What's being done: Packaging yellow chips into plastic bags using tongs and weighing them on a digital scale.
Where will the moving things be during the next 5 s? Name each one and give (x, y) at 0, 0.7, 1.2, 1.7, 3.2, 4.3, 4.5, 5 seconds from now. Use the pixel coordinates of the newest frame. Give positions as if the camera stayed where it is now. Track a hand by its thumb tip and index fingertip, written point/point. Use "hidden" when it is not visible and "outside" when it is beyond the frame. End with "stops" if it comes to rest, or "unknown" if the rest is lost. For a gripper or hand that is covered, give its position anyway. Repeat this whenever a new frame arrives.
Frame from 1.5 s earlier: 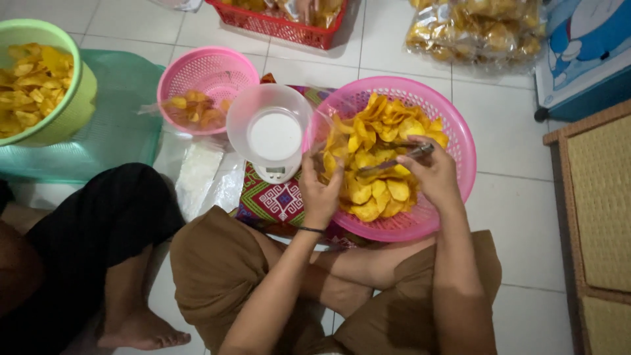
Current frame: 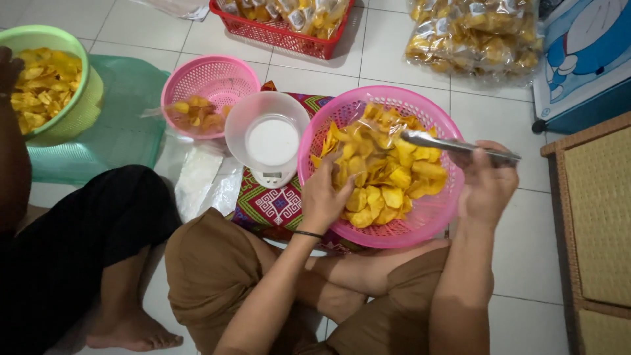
metal tongs: (459, 147) (482, 136) (411, 156) (428, 144) (466, 141) (406, 152) (423, 150) (484, 137)
clear plastic bag of chips: (357, 153) (357, 149) (356, 148) (355, 146) (372, 156) (360, 148) (360, 148) (374, 153)
left hand: (353, 179)/(340, 154) (356, 173)/(340, 149) (353, 171)/(338, 144) (352, 170)/(338, 143) (363, 186)/(353, 150) (355, 176)/(341, 146) (355, 176)/(341, 146) (360, 181)/(349, 150)
right hand: (481, 150)/(484, 146) (508, 145)/(509, 138) (405, 168)/(411, 147) (432, 150)/(442, 139) (492, 153)/(498, 135) (399, 158)/(406, 143) (429, 150)/(437, 141) (511, 147)/(508, 140)

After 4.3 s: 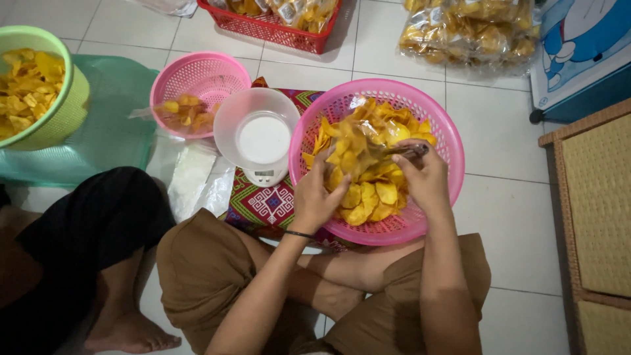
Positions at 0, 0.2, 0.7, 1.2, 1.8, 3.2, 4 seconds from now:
metal tongs: (399, 152) (416, 150) (477, 135) (475, 137) (474, 139) (461, 138) (445, 144)
clear plastic bag of chips: (351, 150) (351, 150) (366, 154) (366, 152) (364, 151) (366, 143) (350, 140)
right hand: (392, 158)/(399, 143) (422, 150)/(430, 140) (505, 146)/(502, 138) (493, 145)/(505, 136) (487, 152)/(503, 137) (488, 151)/(497, 136) (453, 146)/(466, 138)

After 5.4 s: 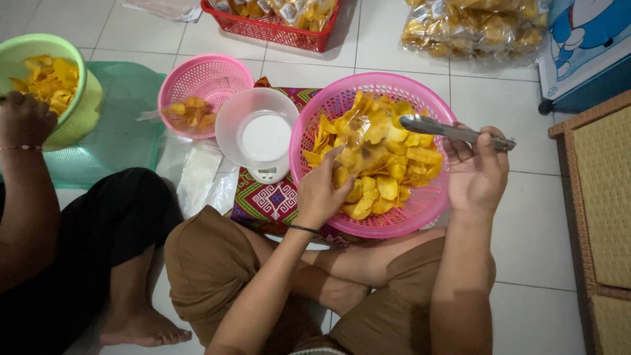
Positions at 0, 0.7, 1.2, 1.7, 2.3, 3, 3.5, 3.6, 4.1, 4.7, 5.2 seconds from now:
metal tongs: (457, 133) (452, 133) (454, 135) (447, 137) (452, 141) (450, 144) (452, 144) (460, 141) (461, 148) (466, 137) (469, 141)
right hand: (490, 136)/(488, 132) (483, 135)/(484, 130) (473, 141)/(486, 129) (465, 146)/(479, 129) (474, 149)/(485, 133) (468, 151)/(483, 134) (473, 151)/(482, 130) (481, 149)/(494, 132) (483, 150)/(495, 134) (489, 148)/(503, 129) (487, 148)/(505, 135)

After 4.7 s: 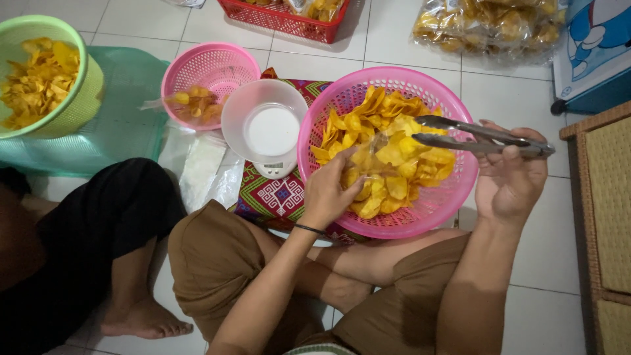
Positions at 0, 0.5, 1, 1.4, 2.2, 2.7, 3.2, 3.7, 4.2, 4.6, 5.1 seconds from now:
metal tongs: (483, 138) (486, 143) (513, 141) (496, 141) (497, 135) (468, 140) (493, 140) (459, 154) (466, 159) (434, 181) (440, 180)
clear plastic bag of chips: (376, 154) (377, 154) (376, 153) (375, 153) (357, 146) (366, 149) (371, 152) (345, 139) (354, 146) (358, 150) (360, 150)
left hand: (361, 180)/(352, 148) (360, 179)/(350, 147) (357, 177)/(347, 145) (357, 177)/(346, 145) (351, 168)/(332, 145) (357, 170)/(340, 140) (355, 177)/(343, 142) (352, 164)/(327, 135) (356, 170)/(331, 139) (358, 173)/(334, 144) (359, 171)/(335, 146)
right hand: (508, 151)/(523, 132) (505, 151)/(525, 137) (536, 154)/(552, 144) (514, 158)/(537, 143) (532, 150)/(537, 132) (495, 148)/(507, 132) (508, 146)/(528, 137) (475, 158)/(486, 138) (478, 164)/(491, 146) (442, 187)/(441, 164) (449, 181)/(451, 162)

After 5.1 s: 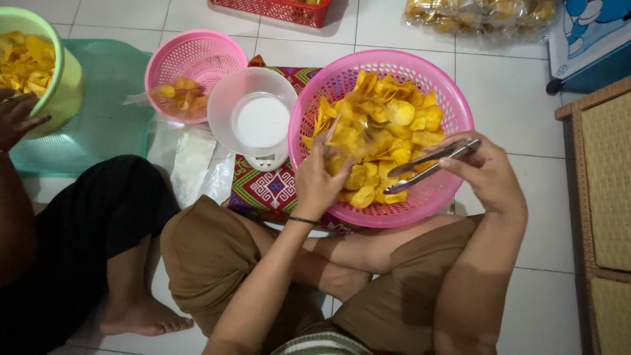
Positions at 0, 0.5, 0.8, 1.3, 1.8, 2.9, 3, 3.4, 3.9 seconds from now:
metal tongs: (434, 165) (439, 170) (436, 169) (465, 144) (523, 126) (439, 158) (440, 157) (498, 124) (462, 122)
clear plastic bag of chips: (351, 137) (350, 137) (351, 138) (351, 139) (364, 144) (362, 153) (361, 154) (319, 123) (351, 122)
left hand: (352, 160)/(325, 134) (350, 160)/(326, 134) (350, 160)/(325, 135) (350, 160)/(325, 134) (353, 165)/(337, 133) (361, 173)/(342, 135) (360, 174)/(342, 135) (351, 146)/(322, 116) (356, 139)/(347, 117)
right hand: (443, 166)/(445, 145) (448, 176)/(449, 151) (442, 174)/(440, 158) (471, 147)/(484, 134) (550, 143)/(565, 132) (427, 163)/(451, 156) (432, 163)/(453, 156) (531, 129)/(540, 124) (487, 121)/(496, 112)

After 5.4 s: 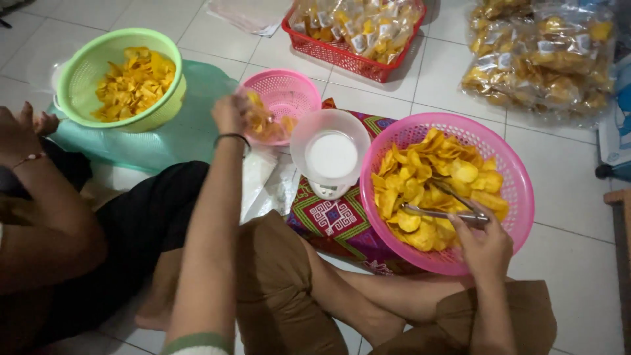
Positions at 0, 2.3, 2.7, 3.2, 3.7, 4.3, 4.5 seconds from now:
metal tongs: (451, 205) (424, 206) (504, 142) hidden hidden hidden (528, 191)
right hand: (454, 220)/(471, 203) (450, 220)/(457, 200) (516, 168)/(517, 158) (515, 211)/(506, 214) (503, 197)/(498, 204) (501, 201)/(503, 210) (516, 208)/(517, 217)

